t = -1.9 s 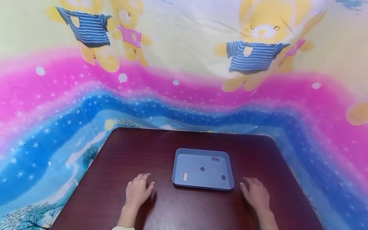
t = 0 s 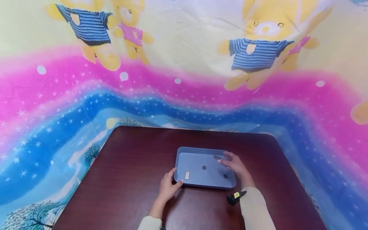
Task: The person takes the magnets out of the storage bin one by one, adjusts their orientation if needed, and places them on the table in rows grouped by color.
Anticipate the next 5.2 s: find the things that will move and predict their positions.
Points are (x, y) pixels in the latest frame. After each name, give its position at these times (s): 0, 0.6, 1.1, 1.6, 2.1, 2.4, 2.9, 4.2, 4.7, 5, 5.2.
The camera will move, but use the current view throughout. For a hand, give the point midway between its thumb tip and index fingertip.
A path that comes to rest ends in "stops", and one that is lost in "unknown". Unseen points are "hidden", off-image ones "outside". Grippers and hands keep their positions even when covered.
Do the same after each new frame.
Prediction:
right hand: (223, 157) (222, 156) (220, 158) (219, 159) (216, 159) (215, 160) (214, 161) (215, 161) (214, 160) (215, 160) (217, 161)

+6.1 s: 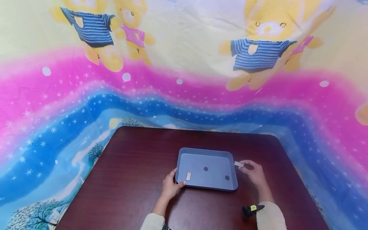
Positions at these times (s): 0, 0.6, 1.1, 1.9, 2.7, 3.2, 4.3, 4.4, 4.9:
rectangular silver magnet: (239, 164) (247, 168) (245, 169) stops
right hand: (242, 166) (250, 169) (248, 170) (248, 170) (249, 167) (249, 166) (226, 162) (224, 163) (215, 164)

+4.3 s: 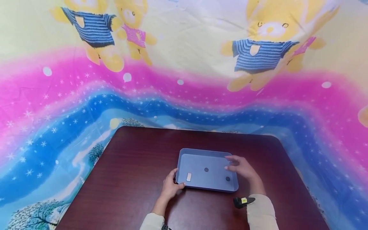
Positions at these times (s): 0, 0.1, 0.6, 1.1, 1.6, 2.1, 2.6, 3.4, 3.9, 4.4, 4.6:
right hand: (227, 163) (225, 164) (216, 164) (206, 169) (201, 172) (196, 170) (192, 173) (190, 176) stops

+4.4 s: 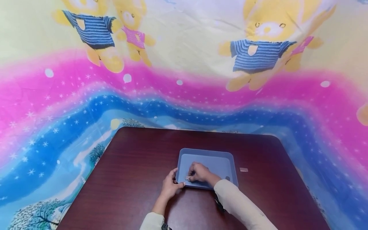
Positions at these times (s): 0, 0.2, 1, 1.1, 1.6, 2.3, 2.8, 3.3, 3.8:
rectangular silver magnet: (189, 178) (188, 177) (190, 175) (190, 175) (196, 172) (216, 168) (228, 167) (239, 166) (249, 166)
right hand: (190, 179) (190, 178) (192, 177) (192, 177) (198, 175) (218, 170) (231, 169) (241, 168) (252, 169)

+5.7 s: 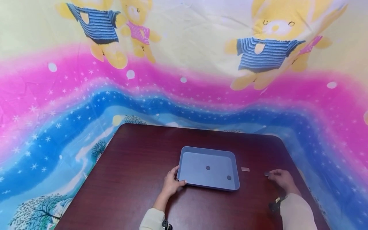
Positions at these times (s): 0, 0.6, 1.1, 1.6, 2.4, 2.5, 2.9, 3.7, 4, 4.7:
right hand: (272, 176) (275, 174) (276, 174) (277, 173) (276, 173) (272, 173) (265, 173) (246, 169) (239, 166) (223, 163)

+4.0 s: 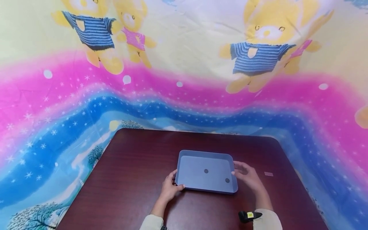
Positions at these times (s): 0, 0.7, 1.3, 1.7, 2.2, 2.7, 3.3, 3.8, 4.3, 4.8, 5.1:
round dark magnet: (206, 171) (206, 171) (206, 171) (206, 171) (206, 171) (207, 171) (211, 169) (212, 168) (218, 173) (232, 179) (241, 183)
right hand: (236, 168) (220, 166) (214, 167) (210, 170) (208, 172) (208, 173) (212, 171) (213, 170) (218, 175) (232, 180) (243, 184)

